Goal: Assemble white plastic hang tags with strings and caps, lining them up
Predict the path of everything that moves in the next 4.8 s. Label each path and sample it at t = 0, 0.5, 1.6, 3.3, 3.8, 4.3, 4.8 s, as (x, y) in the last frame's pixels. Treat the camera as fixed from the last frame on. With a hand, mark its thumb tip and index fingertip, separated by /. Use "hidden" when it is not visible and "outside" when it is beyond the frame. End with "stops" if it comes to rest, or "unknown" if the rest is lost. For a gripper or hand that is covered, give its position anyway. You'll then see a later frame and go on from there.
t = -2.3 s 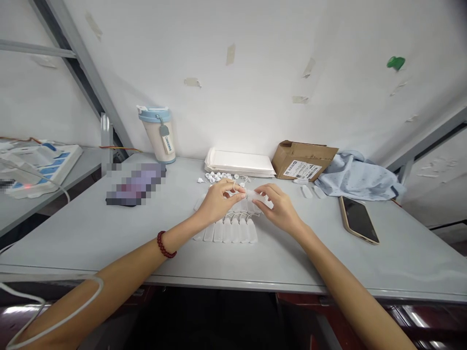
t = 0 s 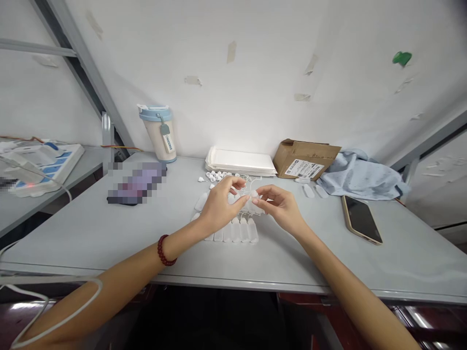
translucent white plastic tag: (253, 199) (259, 208) (262, 231) stops
translucent white plastic tag: (309, 192) (309, 192) (309, 192) (306, 190) (295, 189) (283, 187) (267, 193)
left hand: (248, 196)/(246, 186) (261, 218)/(265, 198) (264, 241)/(267, 227) (236, 177)/(241, 179) (240, 174)/(246, 176) (238, 177)/(250, 175) (241, 196)/(255, 191)
right hand: (254, 200)/(256, 197) (257, 198)/(261, 201) (265, 226)/(266, 231) (305, 193)/(302, 191) (289, 190)/(290, 188) (278, 190)/(283, 188) (267, 196)/(271, 193)

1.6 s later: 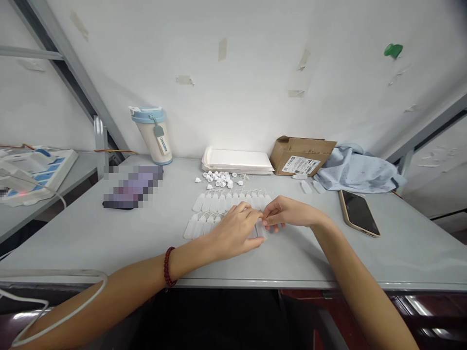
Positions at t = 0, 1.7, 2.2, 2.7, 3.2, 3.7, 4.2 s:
translucent white plastic tag: (306, 187) (304, 186) (292, 185) (280, 184) (263, 191) (260, 197) (259, 198)
left hand: (263, 239)/(265, 225) (233, 176)/(239, 178) (236, 173)/(244, 175) (235, 176)/(247, 174) (239, 195)/(252, 190) (245, 202)/(255, 194) (249, 199)/(256, 195)
right hand: (263, 224)/(264, 229) (303, 189)/(300, 187) (287, 187)/(288, 185) (276, 187)/(280, 185) (264, 194)/(268, 191) (262, 202)/(262, 192) (261, 204)/(261, 194)

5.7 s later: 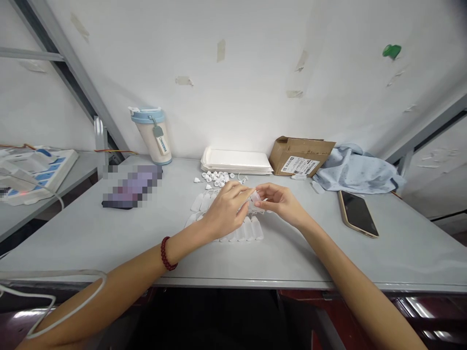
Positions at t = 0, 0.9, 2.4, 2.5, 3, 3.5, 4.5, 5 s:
translucent white plastic tag: (256, 198) (256, 200) (267, 230) (268, 230) (268, 231) (267, 231) stops
left hand: (248, 202)/(262, 189) (244, 201)/(258, 197) (271, 242)/(273, 223) (273, 246)/(273, 227) (273, 244)/(266, 231) (270, 242)/(264, 228) (268, 242)/(264, 226) (240, 182)/(246, 183)
right hand: (257, 203)/(254, 192) (255, 201)/(255, 194) (271, 225)/(271, 232) (273, 229)/(272, 236) (269, 228)/(276, 234) (268, 225)/(273, 231) (270, 226)/(276, 229) (305, 183)/(303, 180)

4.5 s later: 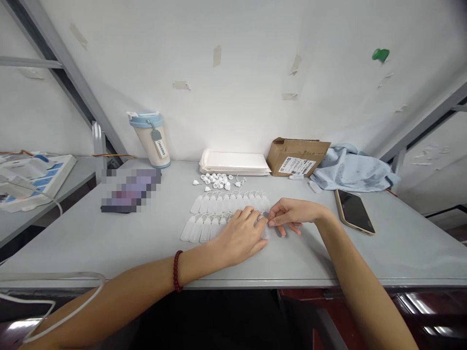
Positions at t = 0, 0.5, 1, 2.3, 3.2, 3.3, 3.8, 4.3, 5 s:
translucent white plastic tag: (314, 186) (307, 183) (308, 186) (253, 197) (259, 201) (260, 202) (263, 206) (271, 225) (276, 233)
left hand: (267, 242)/(263, 226) (238, 184)/(244, 185) (246, 178)/(252, 178) (248, 197)/(255, 197) (255, 208)/(266, 199) (258, 212)/(267, 201) (264, 218)/(269, 198) (275, 237)/(277, 218) (276, 244)/(277, 233)
right hand: (269, 226)/(275, 229) (302, 183)/(300, 180) (313, 190)/(307, 182) (254, 204)/(249, 185) (255, 204)/(259, 191) (257, 202)/(261, 192) (261, 202)/(266, 197) (276, 220)/(272, 220) (278, 230)/(279, 235)

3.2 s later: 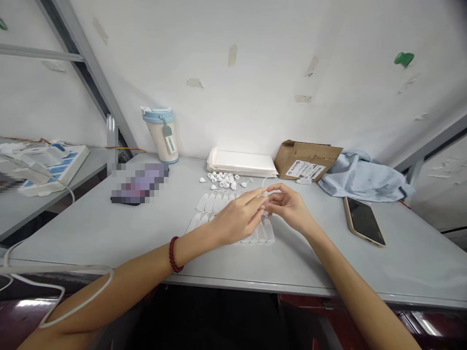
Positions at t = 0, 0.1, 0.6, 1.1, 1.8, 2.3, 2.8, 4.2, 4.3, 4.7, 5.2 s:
translucent white plastic tag: (266, 203) (268, 204) (271, 209) (278, 228) (282, 237) (280, 231) hidden (277, 234) stops
translucent white plastic tag: (304, 181) (304, 181) (304, 181) (304, 181) (304, 181) (304, 181) (304, 181) (289, 174) (271, 171) (246, 187) (244, 188)
left hand: (262, 210)/(273, 202) (265, 214)/(274, 203) (270, 221)/(276, 201) (280, 241)/(283, 222) (281, 248)/(282, 237) (277, 241)/(274, 234) (255, 202)/(256, 199) (226, 176)/(222, 178) (229, 178)/(226, 178) (241, 188)/(239, 188) (242, 184)/(239, 186)
right hand: (262, 206)/(266, 193) (264, 204)/(268, 194) (268, 204)/(273, 200) (283, 224)/(278, 223) (284, 233)/(284, 239) (284, 232)/(285, 237) (295, 193)/(296, 197) (291, 177)/(287, 170) (270, 175)/(266, 168) (252, 190)/(247, 183) (252, 190)/(246, 184)

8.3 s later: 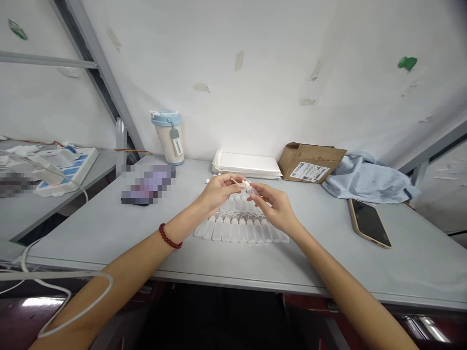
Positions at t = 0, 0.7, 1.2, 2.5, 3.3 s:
thin white string with plug: (239, 183) (242, 183) (243, 183) (249, 186) (254, 185)
left hand: (247, 186)/(248, 183) (249, 189)/(249, 181) (250, 189)/(249, 187) (247, 189)/(244, 182) (253, 185)/(247, 203)
right hand: (252, 195)/(246, 185) (257, 190)/(252, 185) (255, 190)/(250, 186) (258, 188)/(253, 197) (262, 184)/(257, 189)

